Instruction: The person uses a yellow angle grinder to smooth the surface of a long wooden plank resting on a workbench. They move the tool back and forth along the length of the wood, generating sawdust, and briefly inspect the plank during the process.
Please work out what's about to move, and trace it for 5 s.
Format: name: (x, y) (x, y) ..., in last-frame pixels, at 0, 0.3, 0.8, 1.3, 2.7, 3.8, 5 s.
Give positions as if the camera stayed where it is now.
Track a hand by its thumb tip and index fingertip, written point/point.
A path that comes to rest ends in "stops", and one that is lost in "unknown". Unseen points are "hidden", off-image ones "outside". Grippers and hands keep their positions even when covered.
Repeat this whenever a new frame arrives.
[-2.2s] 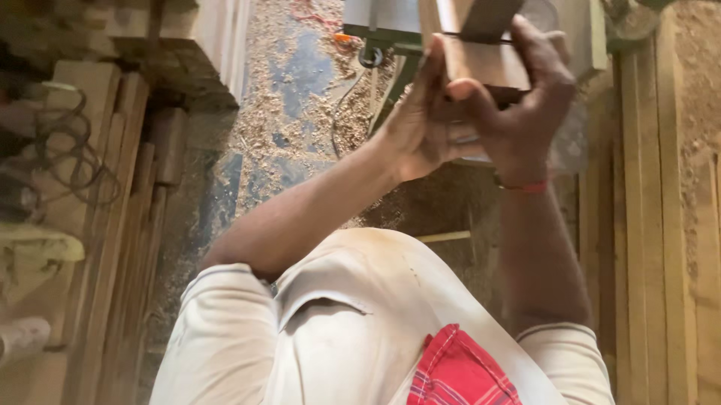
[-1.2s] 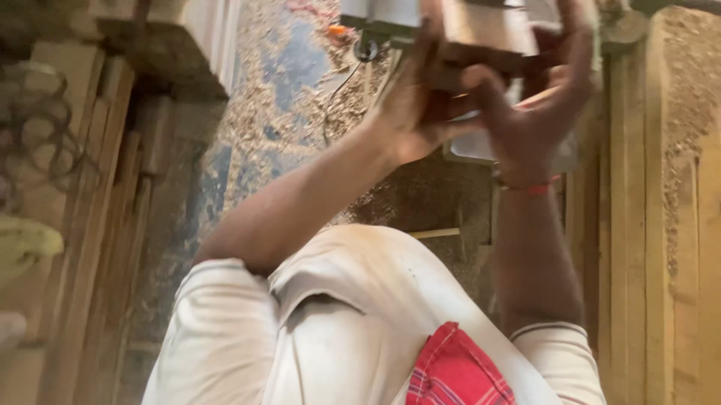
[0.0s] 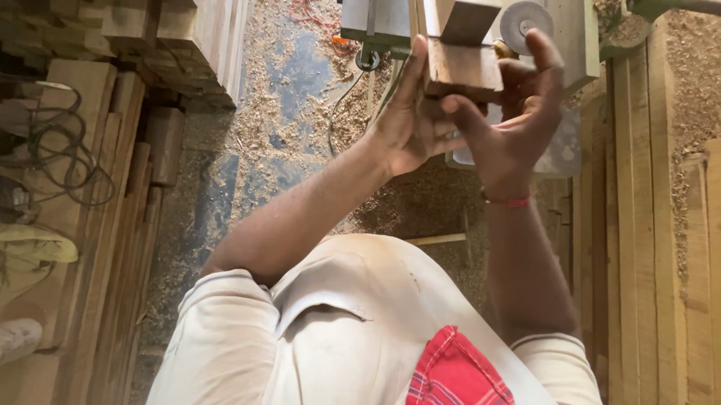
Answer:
yellow angle grinder: (520, 34) (520, 34) (520, 34) (520, 34) (404, 376) (399, 287) (439, 294)
long wooden plank: (460, 43) (391, 31) outside outside outside hidden (501, 81)
left hand: (410, 54)/(462, 74) (359, 69)/(398, 91) (389, 58)/(390, 62) (251, 103)/(239, 113) (524, 89)/(584, 59) unknown
right hand: (450, 105)/(531, 37) (378, 111)/(420, 62) (416, 91)/(434, 46) outside (406, 328)/(407, 337) (383, 245)/(383, 254) (410, 275)/(424, 292)

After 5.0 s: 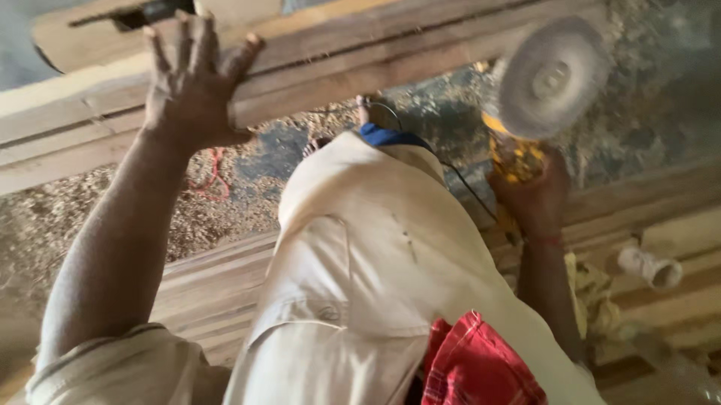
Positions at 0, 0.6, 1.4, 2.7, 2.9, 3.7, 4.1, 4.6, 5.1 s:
yellow angle grinder: (527, 133) (567, 152) (566, 148) (198, 165) (143, 172) (69, 208) (153, 183) (356, 131) (517, 110)
long wooden plank: (265, 77) (251, 100) (233, 83) (246, 120) stops
left hand: (253, 141)/(255, 36) (260, 151)/(272, 60) (241, 131)/(236, 32) (250, 208)/(248, 141) (176, 191)/(207, 139) outside/(21, 204) (140, 199)/(149, 173) (370, 146)/(369, 118) (546, 121)/(528, 103)
right hand: (491, 172)/(528, 147) (516, 188)/(542, 171) (526, 188)/(542, 159) (194, 201)/(210, 134) (175, 227)/(154, 169) (72, 240)/(11, 191) (158, 227)/(137, 166) (361, 173)/(368, 114) (519, 141)/(531, 88)

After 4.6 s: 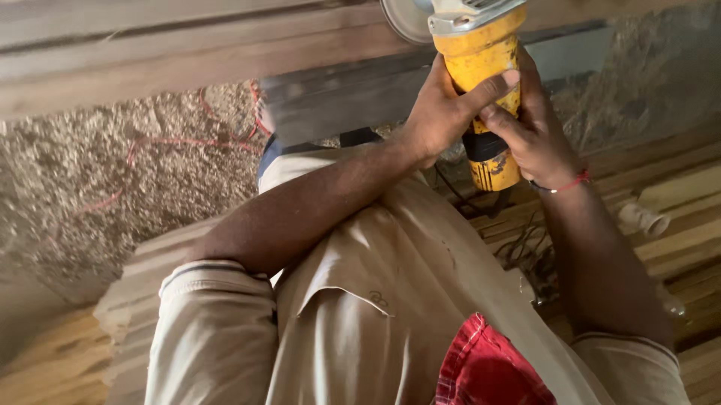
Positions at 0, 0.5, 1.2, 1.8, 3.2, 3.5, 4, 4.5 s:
yellow angle grinder: (480, 62) (621, 69) (570, 67) (235, 57) (511, 80) (614, 76) (653, 99) (522, 52)
left hand: (508, 78)/(485, 51) (657, 83)/(619, 66) (603, 79)/(566, 57) (249, 63)/(252, 38) (542, 107)/(532, 87) (640, 104)/(616, 90) (695, 83)/(664, 75) (540, 83)/(523, 73)
right hand: (486, 109)/(502, 43) (632, 99)/(638, 48) (572, 102)/(587, 50) (263, 102)/(246, 37) (519, 127)/(532, 60) (618, 115)/(624, 72) (687, 84)/(679, 63) (545, 100)/(555, 48)

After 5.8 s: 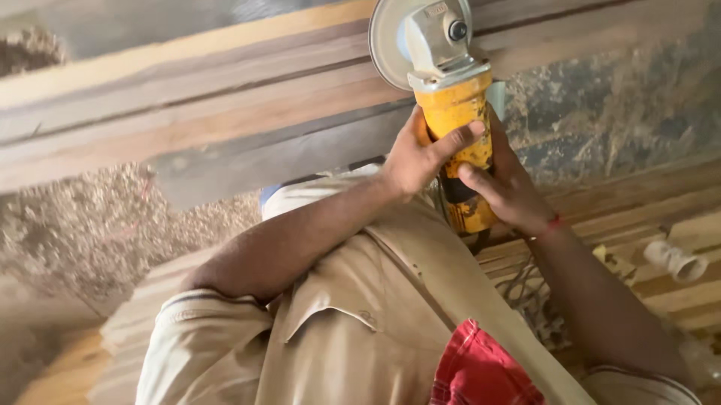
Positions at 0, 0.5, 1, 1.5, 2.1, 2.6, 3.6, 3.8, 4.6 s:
yellow angle grinder: (453, 107) (207, 110) (22, 135) (101, 127) (425, 142) (562, 122) (562, 107) (445, 98) outside
left hand: (473, 129)/(463, 102) (223, 128)/(232, 99) outside/(17, 102) (98, 135)/(122, 109) (446, 163)/(452, 146) (586, 143)/(571, 135) (588, 122)/(562, 109) (467, 121)/(459, 103) unknown
right hand: (461, 168)/(474, 101) (234, 169)/(228, 99) (20, 161)/(7, 101) (137, 172)/(119, 112) (432, 191)/(444, 130) (562, 163)/(566, 123) (563, 149)/(571, 109) (451, 154)/(468, 107) outside

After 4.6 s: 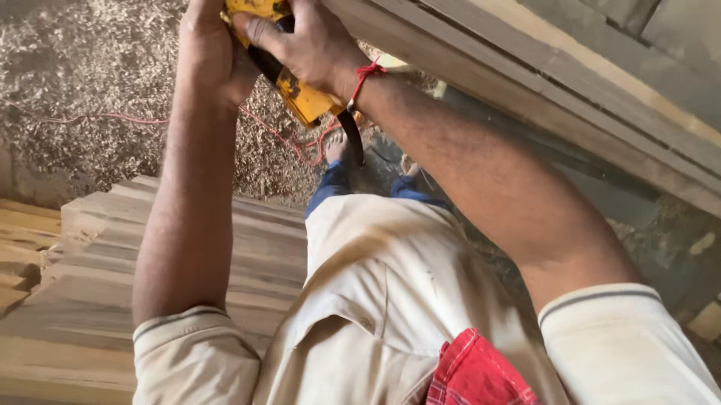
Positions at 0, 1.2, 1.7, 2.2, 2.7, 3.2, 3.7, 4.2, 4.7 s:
yellow angle grinder: (270, 34) outside outside (552, 126) (380, 115) (558, 162) outside (656, 208) (477, 126)
right hand: (246, 19)/outside outside outside/(718, 212) (535, 181)/(549, 137) (390, 180)/(413, 96) (552, 227)/(592, 159) (713, 273)/outside (650, 257)/(674, 212) (473, 194)/(511, 121)

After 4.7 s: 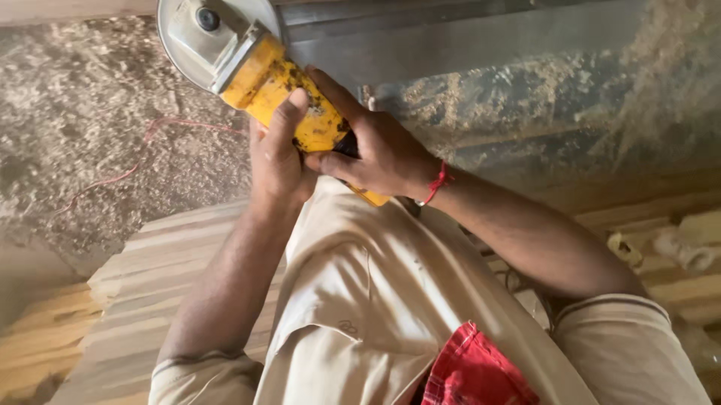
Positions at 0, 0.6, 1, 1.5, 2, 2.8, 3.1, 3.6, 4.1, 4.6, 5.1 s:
yellow angle grinder: (276, 96) (657, 92) outside (475, 106) (187, 114) (521, 103) (662, 96) outside (429, 107) (154, 127) (418, 116)
left hand: (302, 101)/(299, 77) (688, 115)/(672, 98) outside (509, 119)/(494, 91) (206, 120)/(213, 98) (552, 123)/(541, 100) (701, 118)/(676, 101) outside (464, 119)/(445, 93) (175, 131)/(184, 108) (448, 131)/(442, 108)
right hand: (315, 167)/(324, 69) (643, 156)/(666, 102) outside (481, 172)/(503, 91) (243, 179)/(224, 87) (520, 170)/(556, 99) (642, 160)/(677, 106) outside (438, 172)/(448, 99) (218, 184)/(197, 96) (428, 181)/(446, 99)

